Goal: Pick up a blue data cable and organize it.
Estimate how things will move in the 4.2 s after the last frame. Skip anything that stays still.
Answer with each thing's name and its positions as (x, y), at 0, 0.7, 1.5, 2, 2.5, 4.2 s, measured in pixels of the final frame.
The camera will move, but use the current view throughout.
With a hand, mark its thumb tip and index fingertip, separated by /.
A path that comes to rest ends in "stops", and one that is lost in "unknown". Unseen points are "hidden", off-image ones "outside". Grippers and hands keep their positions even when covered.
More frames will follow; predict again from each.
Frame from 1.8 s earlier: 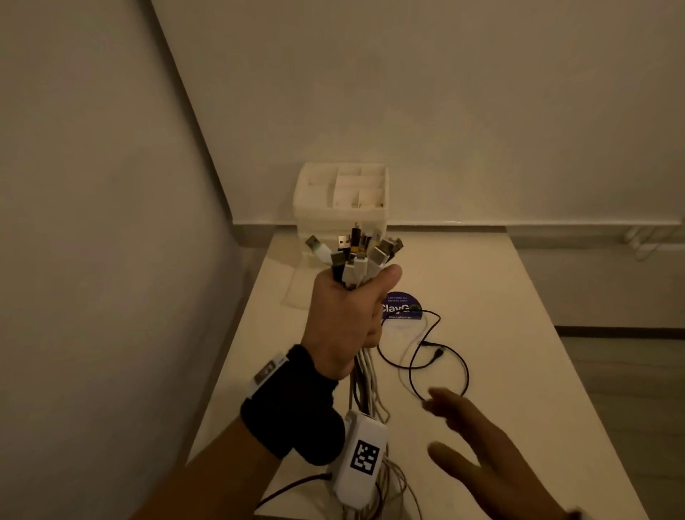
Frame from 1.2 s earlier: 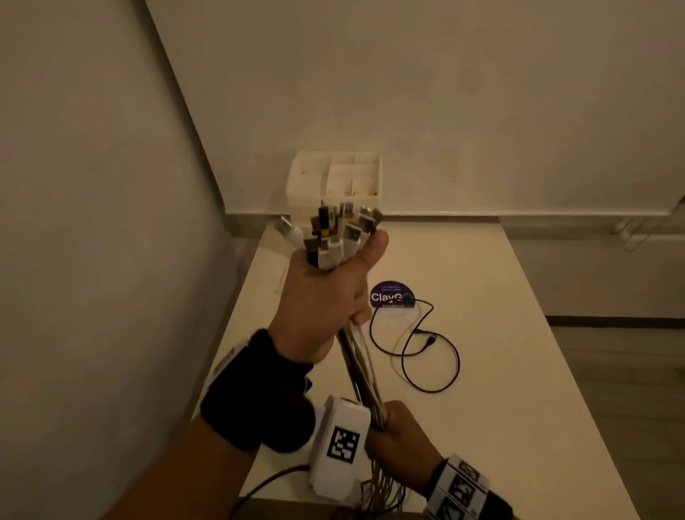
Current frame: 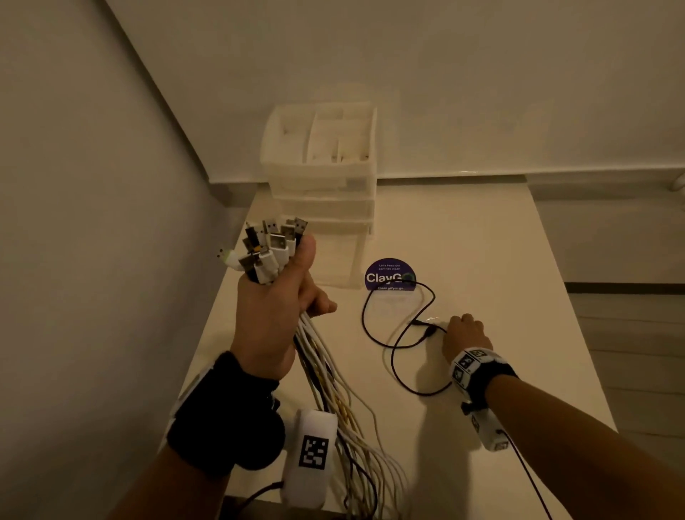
bundle of data cables: (316, 359) (376, 356) (252, 350) (355, 414) (265, 359) (298, 449)
dark blue data cable: (405, 338) (399, 365) (411, 352) (426, 426) (413, 344) outside
left hand: (312, 237)/(302, 290) (431, 246)/(409, 268) (255, 185)/(226, 242) (463, 318)/(458, 306) (268, 202)/(269, 210) (383, 320)/(315, 337)
right hand: (451, 334)/(452, 329) (398, 293)/(376, 287) (473, 356)/(485, 389) (460, 293)/(454, 337) (467, 383)/(467, 422) outside/(560, 501)

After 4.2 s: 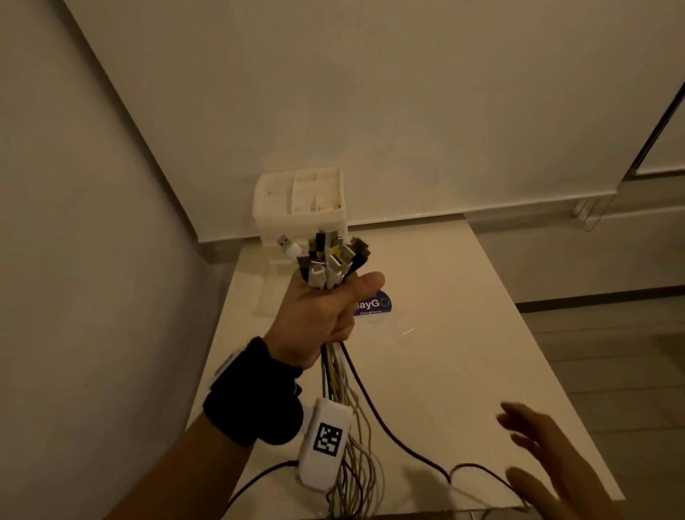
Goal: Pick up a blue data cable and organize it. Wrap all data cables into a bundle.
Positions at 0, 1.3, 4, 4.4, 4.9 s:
bundle of data cables: (334, 370) (309, 307) (410, 332) (384, 256) (376, 256)
dark blue data cable: (385, 427) (343, 338) hidden hidden hidden
left hand: (377, 280)/(337, 295) (304, 138)/(263, 188) (399, 238)/(398, 234) (374, 172)/(381, 175) (378, 189)/(393, 179)
right hand: (557, 488)/(508, 399) (333, 410)/(371, 433) (366, 342)/(364, 333) (358, 327)/(350, 308) (334, 289)/(341, 297)

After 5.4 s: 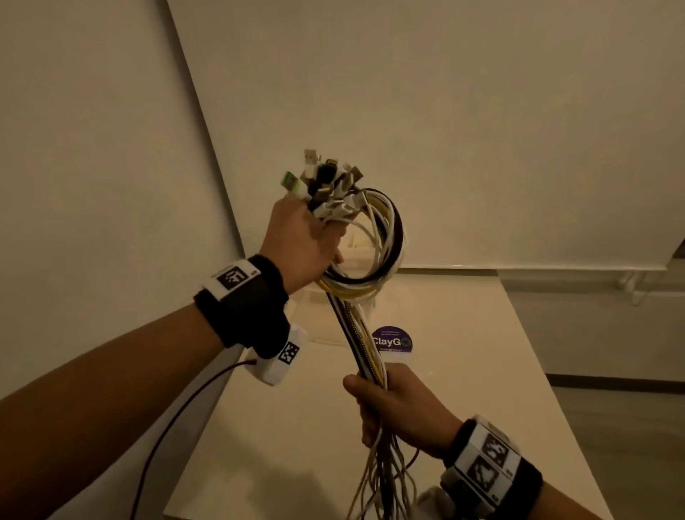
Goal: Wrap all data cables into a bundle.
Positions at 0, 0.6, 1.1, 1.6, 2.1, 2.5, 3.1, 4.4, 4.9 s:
bundle of data cables: (353, 282) (361, 241) (346, 219) (288, 174) (316, 190) (335, 220) (291, 219) hidden hidden
left hand: (345, 209)/(346, 222) (360, 159)/(359, 172) (349, 126)/(342, 137) (275, 63)/(266, 64) (303, 81)/(304, 88) (332, 128)/(327, 113) (267, 150)/(254, 130) unknown
right hand: (347, 379)/(361, 403) (393, 357)/(381, 342) (376, 342)/(366, 333) (375, 412)/(367, 419) (325, 328)/(333, 245) (282, 346)/(273, 330) (378, 359)/(377, 361) unknown

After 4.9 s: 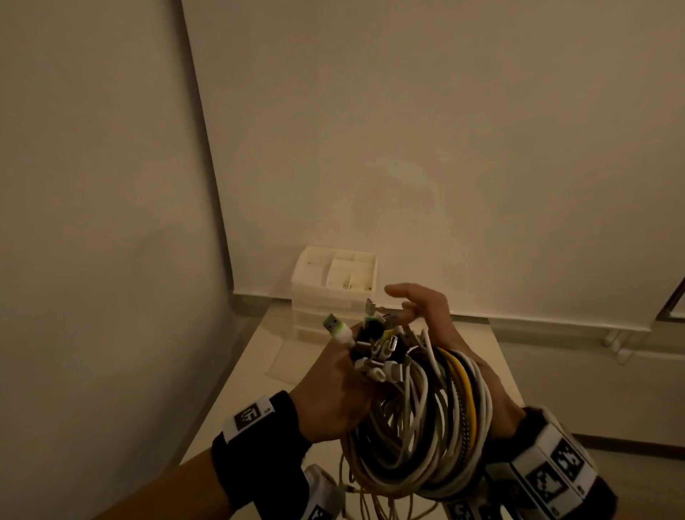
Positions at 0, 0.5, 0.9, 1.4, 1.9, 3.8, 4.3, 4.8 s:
bundle of data cables: hidden (407, 438) (393, 328) (405, 270) (381, 266) hidden hidden (343, 314)

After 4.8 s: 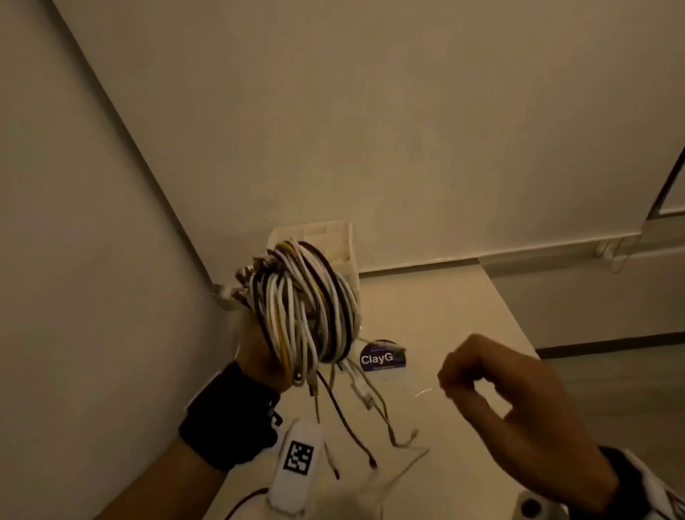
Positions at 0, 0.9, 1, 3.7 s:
bundle of data cables: (302, 311) (341, 349) (338, 355) (341, 395)
left hand: (280, 271)/(314, 270) (287, 321)/(322, 313) (291, 322)/(326, 325) (289, 311)/(322, 292)
right hand: (454, 388)/(443, 386) (392, 317)/(384, 315) (377, 335)/(372, 334) (368, 364)/(344, 360)

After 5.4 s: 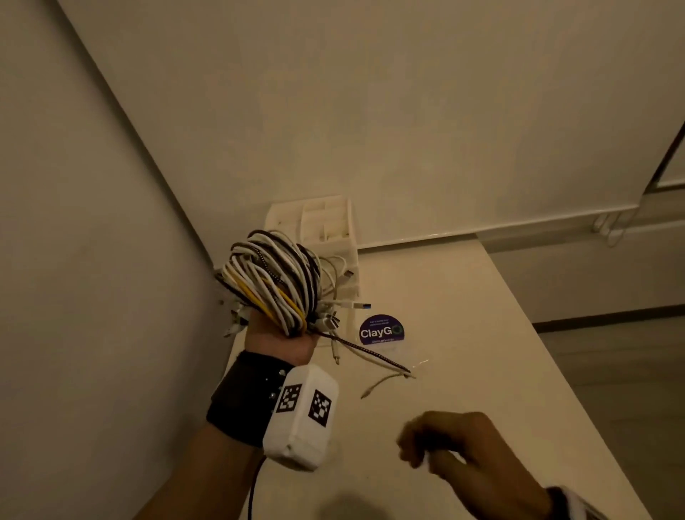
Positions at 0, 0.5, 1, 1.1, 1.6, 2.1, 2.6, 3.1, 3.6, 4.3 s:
bundle of data cables: (274, 284) (332, 346) (332, 365) (334, 360) (361, 362) (382, 370) (348, 322) (319, 315) (370, 319) (378, 331)
left hand: (270, 285)/(301, 275) (293, 333)/(325, 321) unknown
right hand: (432, 460)/(398, 453) (372, 367)/(353, 337) (367, 327)/(351, 334) (361, 331)/(347, 324) (361, 357)/(348, 317) (397, 355)/(389, 346) (432, 437)/(412, 400) (465, 388)/(482, 382) (384, 331)/(386, 301) (397, 319)/(389, 337)

